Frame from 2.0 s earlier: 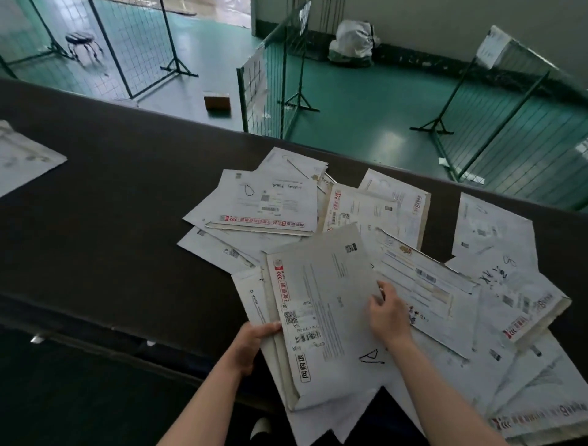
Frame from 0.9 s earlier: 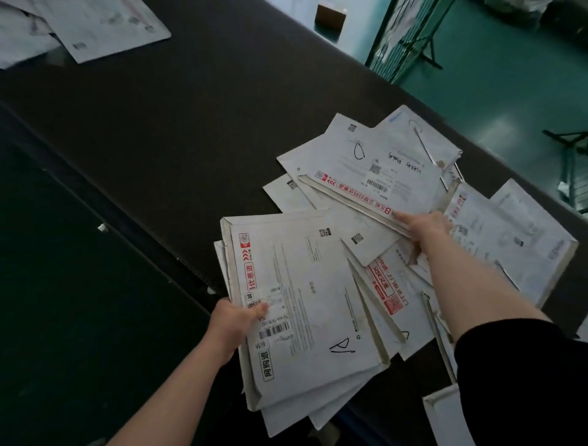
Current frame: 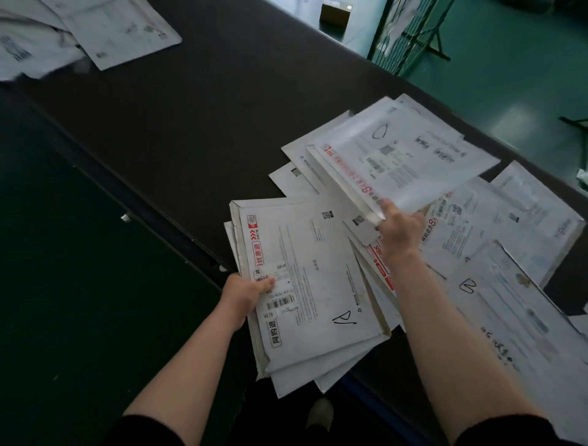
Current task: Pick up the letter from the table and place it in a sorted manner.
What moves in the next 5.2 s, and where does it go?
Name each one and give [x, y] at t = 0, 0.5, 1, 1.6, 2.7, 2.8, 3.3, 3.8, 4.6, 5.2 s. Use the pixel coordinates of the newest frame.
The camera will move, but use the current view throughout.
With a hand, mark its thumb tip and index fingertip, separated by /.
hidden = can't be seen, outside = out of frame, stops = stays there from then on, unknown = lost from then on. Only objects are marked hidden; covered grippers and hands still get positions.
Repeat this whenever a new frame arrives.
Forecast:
white envelope marked A with red print: [305, 280] [298, 398] [202, 428] outside outside outside outside outside outside outside
white envelope marked D with handwritten note: [400, 158] [320, 310] [138, 324] outside outside outside outside outside hidden hidden
left hand: [273, 283]/[271, 273] [273, 365]/[272, 353] [121, 394]/[127, 363] outside outside outside outside outside outside outside
right hand: [379, 201]/[382, 205] [355, 366]/[351, 343] [234, 371]/[254, 338] outside outside outside outside outside/[34, 4] outside outside

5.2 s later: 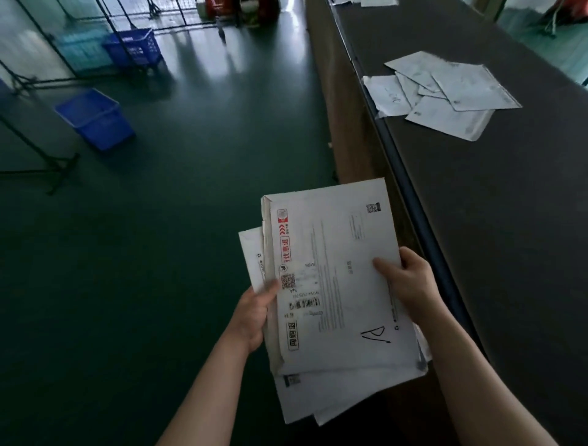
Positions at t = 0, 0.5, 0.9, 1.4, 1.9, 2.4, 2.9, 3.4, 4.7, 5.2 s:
white envelope marked A with red print: [338, 280] [280, 108] [249, 57] [290, 21] outside outside outside outside outside outside
white envelope marked D with barcode label: [317, 394] [263, 184] [245, 113] [272, 53] [277, 28] [278, 2] outside outside outside outside
left hand: [279, 283]/[287, 278] [235, 147]/[240, 150] [223, 82]/[226, 81] [262, 20]/[266, 26] [257, 1]/[262, 6] outside outside outside outside outside
right hand: [373, 261]/[377, 257] [310, 108]/[312, 115] [280, 64]/[282, 64] [323, 30]/[329, 35] [308, 2]/[312, 7] outside outside outside outside outside

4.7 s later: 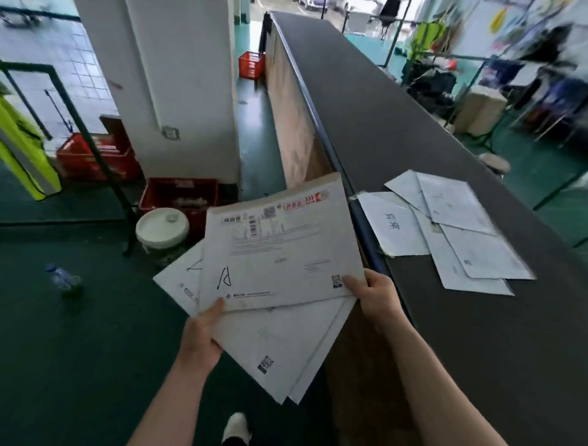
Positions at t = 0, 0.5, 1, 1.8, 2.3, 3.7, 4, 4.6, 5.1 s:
white envelope marked A with red print: [280, 246] [376, 178] [480, 191] [504, 208] hidden hidden hidden hidden hidden
white envelope marked D with barcode label: [271, 338] [342, 213] [386, 183] [441, 260] outside hidden hidden hidden hidden
left hand: [226, 299]/[230, 289] [322, 197]/[324, 192] [366, 180]/[372, 177] [428, 251]/[435, 253] outside unknown
right hand: [342, 277]/[341, 278] [405, 216]/[401, 222] [478, 226]/[478, 233] [434, 322]/[452, 354] outside unknown

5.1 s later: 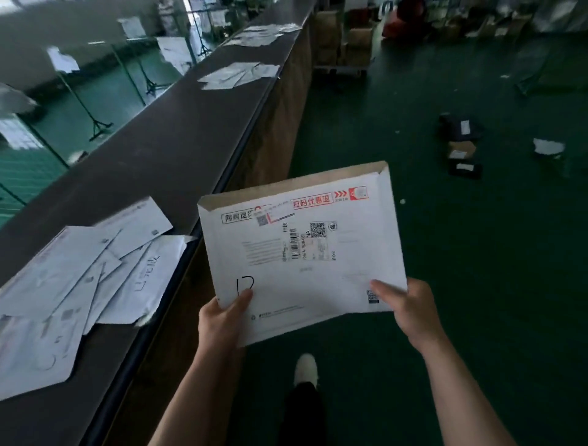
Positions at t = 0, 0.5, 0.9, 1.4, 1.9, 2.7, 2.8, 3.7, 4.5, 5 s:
white envelope marked D with barcode label: [303, 250] [329, 122] [351, 86] [317, 60] [306, 46] [262, 34] [257, 35] [253, 49] hidden hidden
white EMS envelope marked A with blue print: hidden hidden hidden hidden hidden [268, 52] [259, 49] [269, 50] [327, 79] [304, 109]
left hand: [250, 294]/[244, 294] [294, 142]/[292, 149] [324, 98]/[321, 104] [299, 77]/[298, 83] [290, 59]/[291, 64] [264, 50]/[257, 55] [259, 50]/[251, 50] [278, 50]/[270, 48] [345, 75]/[344, 74] [326, 104]/[324, 104]
right hand: [368, 286]/[369, 281] [370, 144]/[367, 142] [380, 101]/[377, 101] [342, 67]/[339, 63] [327, 52]/[325, 50] [278, 35]/[276, 34] [273, 35]/[272, 33] [261, 57]/[259, 61] [304, 81]/[300, 84] [282, 110]/[280, 116]

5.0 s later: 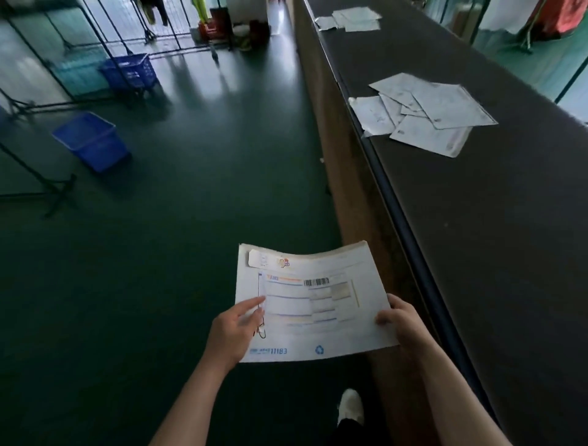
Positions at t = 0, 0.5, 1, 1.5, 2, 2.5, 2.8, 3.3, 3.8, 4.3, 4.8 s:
white EMS envelope marked A with blue print: [312, 302] [245, 172] [256, 86] [276, 44] [261, 21] [263, 10] outside outside outside outside outside
left hand: [261, 310]/[266, 298] [213, 194]/[215, 186] [223, 91]/[223, 78] [249, 43]/[238, 29] [241, 26]/[240, 22] [247, 13]/[249, 12] outside/[240, 1] outside outside outside outside
right hand: [373, 320]/[369, 300] [293, 174]/[286, 170] [293, 98]/[289, 95] [305, 57]/[301, 56] [286, 22]/[285, 25] [281, 9]/[282, 12] outside outside outside outside outside

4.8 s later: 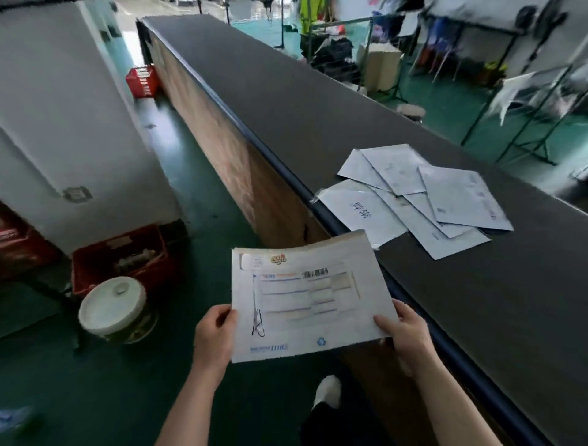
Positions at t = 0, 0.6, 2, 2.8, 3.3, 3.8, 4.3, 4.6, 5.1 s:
white EMS envelope marked A with blue print: [311, 299] [359, 179] hidden hidden hidden hidden hidden hidden hidden
left hand: [236, 310]/[240, 309] [308, 180]/[308, 175] outside unknown
right hand: [373, 317]/[377, 300] [389, 213]/[389, 212] outside unknown

